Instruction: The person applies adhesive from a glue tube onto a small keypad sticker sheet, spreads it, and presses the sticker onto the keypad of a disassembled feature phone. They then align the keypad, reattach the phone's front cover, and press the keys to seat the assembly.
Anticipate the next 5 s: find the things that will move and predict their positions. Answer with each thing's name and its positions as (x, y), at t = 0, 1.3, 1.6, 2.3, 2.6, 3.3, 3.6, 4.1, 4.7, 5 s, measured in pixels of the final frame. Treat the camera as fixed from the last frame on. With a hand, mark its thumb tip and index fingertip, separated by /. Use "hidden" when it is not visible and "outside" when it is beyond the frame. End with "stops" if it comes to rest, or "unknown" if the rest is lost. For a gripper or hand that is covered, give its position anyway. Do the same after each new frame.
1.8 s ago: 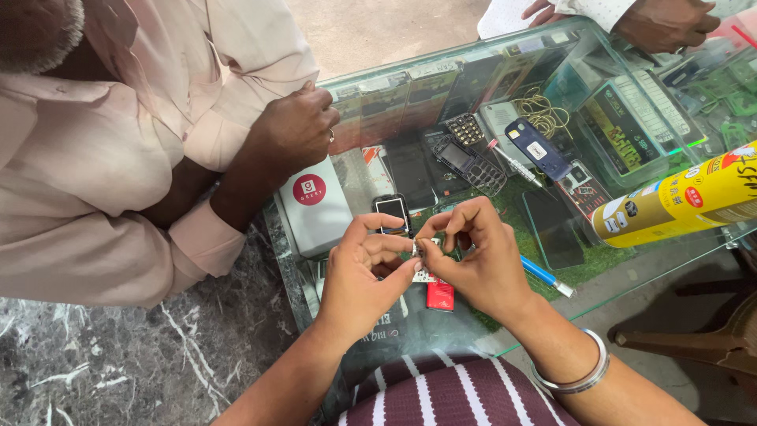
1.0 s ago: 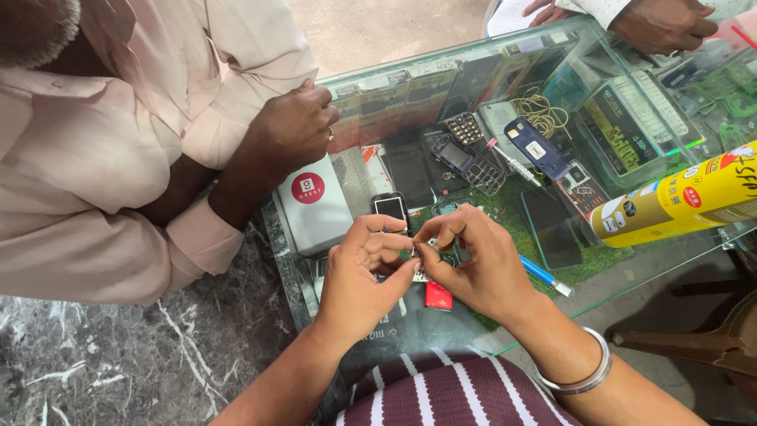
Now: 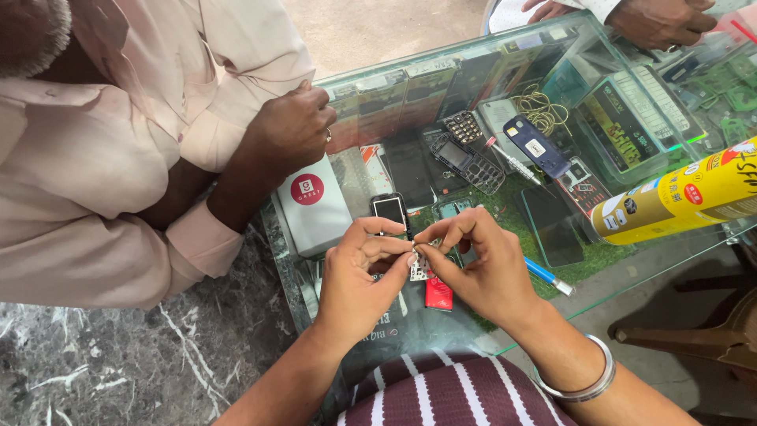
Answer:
white keypad sticker sheet: (419, 263) (418, 265) (417, 264) (401, 239) (381, 233) (437, 239) (421, 226) (405, 239) (396, 253) (396, 252)
left hand: (412, 256)/(400, 229) (406, 255)/(397, 232) (404, 251)/(392, 228) (378, 231)/(367, 214) (354, 226)/(342, 206) (364, 230)/(351, 220) (338, 229)/(322, 225) (330, 226)/(318, 223) (337, 226)/(326, 221) (341, 226)/(330, 222)
right hand: (424, 248)/(451, 243) (425, 253)/(451, 236) (431, 246)/(452, 231) (432, 247)/(443, 225) (427, 251)/(432, 232) (446, 242)/(438, 234) (430, 245)/(430, 216) (422, 248)/(413, 236) (407, 278)/(396, 269) (407, 279)/(396, 269)

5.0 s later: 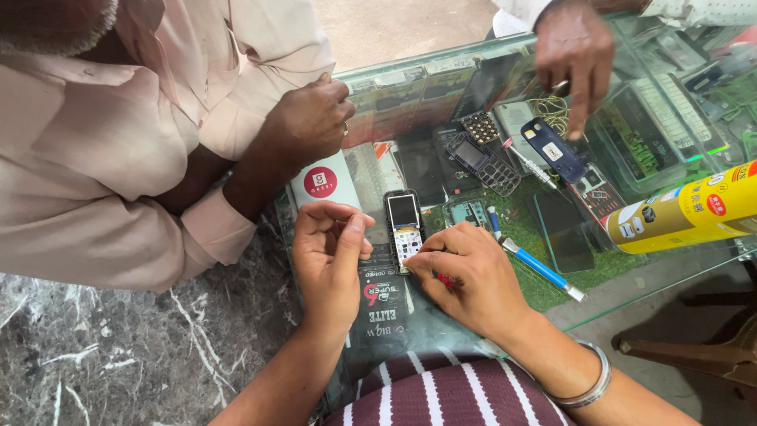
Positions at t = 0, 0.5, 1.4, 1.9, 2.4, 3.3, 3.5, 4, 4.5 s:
left hand: (359, 219)/(348, 214) (362, 218)/(351, 214) (367, 222)/(356, 217) (366, 220)/(352, 216) (356, 223)/(345, 219) (374, 223)/(363, 218) (380, 217)/(369, 210) (409, 220)/(400, 218) (399, 264)/(382, 261)
right hand: (420, 276)/(411, 265) (432, 272)/(430, 257) (502, 291)/(502, 285) (512, 293)/(510, 286) (452, 334)/(447, 309) (466, 314)/(462, 277) (534, 320)/(534, 311) (580, 334)/(577, 317) (565, 338)/(567, 326)

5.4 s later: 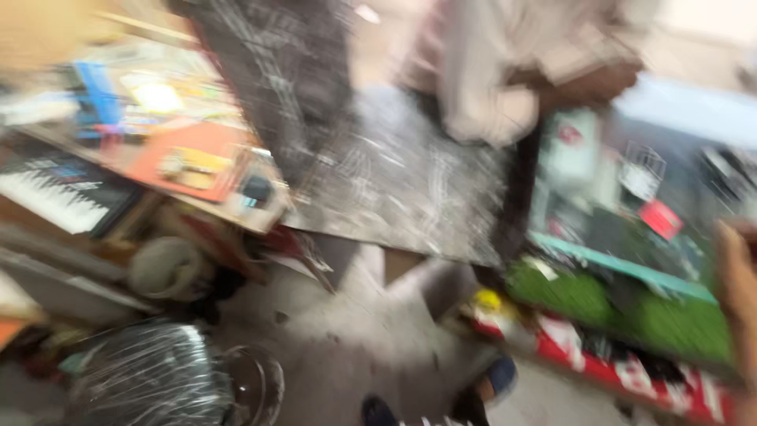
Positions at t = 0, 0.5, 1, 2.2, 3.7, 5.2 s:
black and white T-7000 glue tube: (543, 213) (543, 213) (543, 213) (674, 312) (689, 232) (680, 205)
left hand: (354, 389)/(352, 388) (355, 406)/(356, 408) (482, 325)/(487, 322) (735, 228)/(744, 220) outside/(753, 201) (717, 185)/(720, 183)
right hand: (700, 216)/(703, 225) (535, 272)/(529, 269) (576, 208)/(576, 206) (722, 304)/(721, 298) outside outside

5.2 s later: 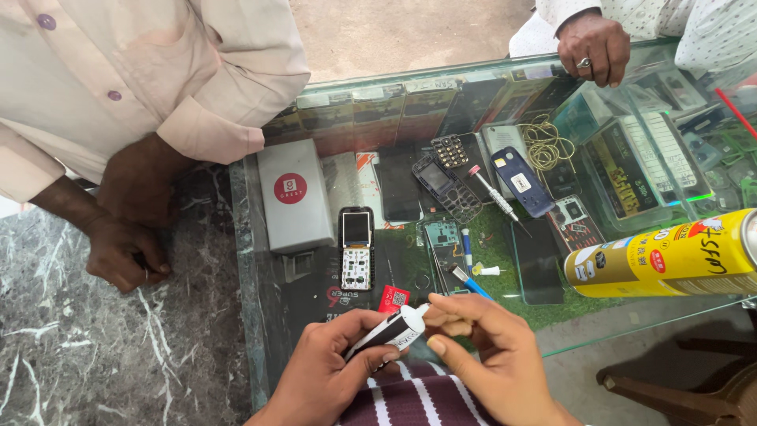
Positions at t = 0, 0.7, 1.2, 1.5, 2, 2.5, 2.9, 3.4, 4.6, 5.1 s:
white keypad sticker sheet: (355, 269) (355, 269) (355, 269) (355, 269) (355, 269) (355, 269) (355, 269) (356, 268) (407, 319) (412, 295)
black and white T-7000 glue tube: (387, 335) (385, 334) (389, 330) (387, 328) (385, 329) (276, 226) (306, 221) stops
left hand: (389, 352)/(396, 334) (387, 352)/(390, 323) (385, 352)/(393, 331) (383, 351)/(392, 330) (383, 352)/(391, 329) (293, 231)/(284, 214) (320, 209)/(305, 186) (350, 274)/(367, 246) (382, 334)/(386, 328) (396, 315)/(389, 302)
right hand: (436, 345)/(433, 299) (482, 312)/(452, 290) (456, 332)/(437, 299) (453, 330)/(434, 297) (456, 336)/(441, 310) (464, 323)/(448, 303) (465, 323)/(452, 304) (459, 321)/(446, 304) (430, 325)/(432, 259) (426, 310)/(443, 255)

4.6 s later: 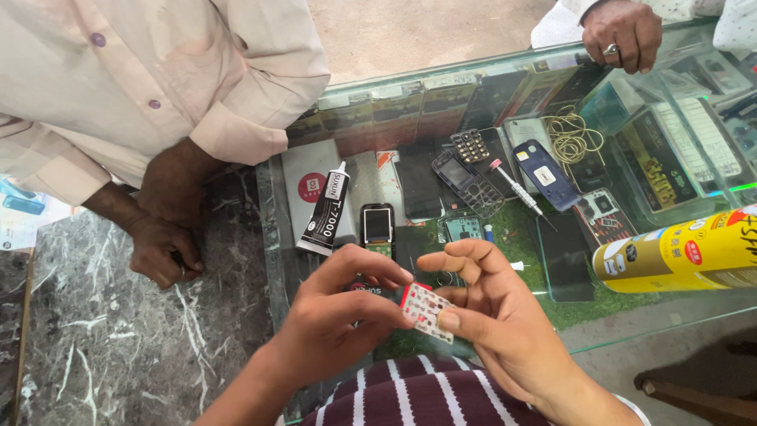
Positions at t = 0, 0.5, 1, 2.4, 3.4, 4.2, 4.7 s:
white keypad sticker sheet: (428, 312) (433, 290) (434, 296) (438, 316) (436, 304) (436, 297) (418, 304)
left hand: (402, 322)/(406, 316) (416, 305)/(409, 292) (420, 304)/(418, 289) (413, 305)/(420, 294) (413, 302)/(418, 289) (420, 310)/(427, 297) (421, 305)/(423, 310)
right hand: (450, 315)/(451, 251) (446, 300)/(462, 247) (442, 304)/(455, 252) (460, 315)/(430, 283) (481, 311)/(476, 267) (452, 317)/(471, 252) (461, 329)/(453, 284)

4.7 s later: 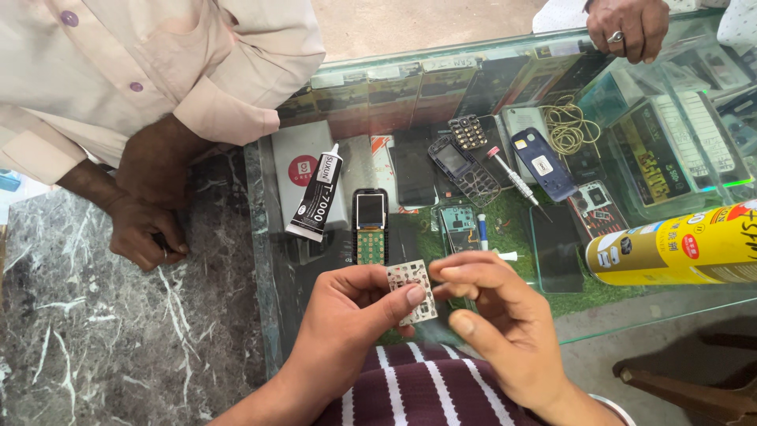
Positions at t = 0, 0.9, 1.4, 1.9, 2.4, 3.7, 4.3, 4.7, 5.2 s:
white keypad sticker sheet: (412, 292) (410, 290) (412, 290) (413, 292) (412, 291) (371, 251) (339, 186) (332, 181) (333, 183)
left hand: (416, 293)/(418, 299) (406, 283)/(414, 293) (410, 284)/(413, 295) (410, 288)/(414, 304) (410, 285)/(422, 303) (373, 257)/(381, 263) (346, 196)/(335, 202) (338, 189)/(325, 197) (339, 190)/(326, 197)
right hand: (457, 319)/(450, 272) (457, 308)/(436, 280) (500, 297)/(467, 278) (466, 318)/(444, 293) (454, 323)/(440, 293) (483, 256)/(445, 256) (371, 150)/(357, 134) (372, 150)/(344, 137) (371, 151)/(342, 138)

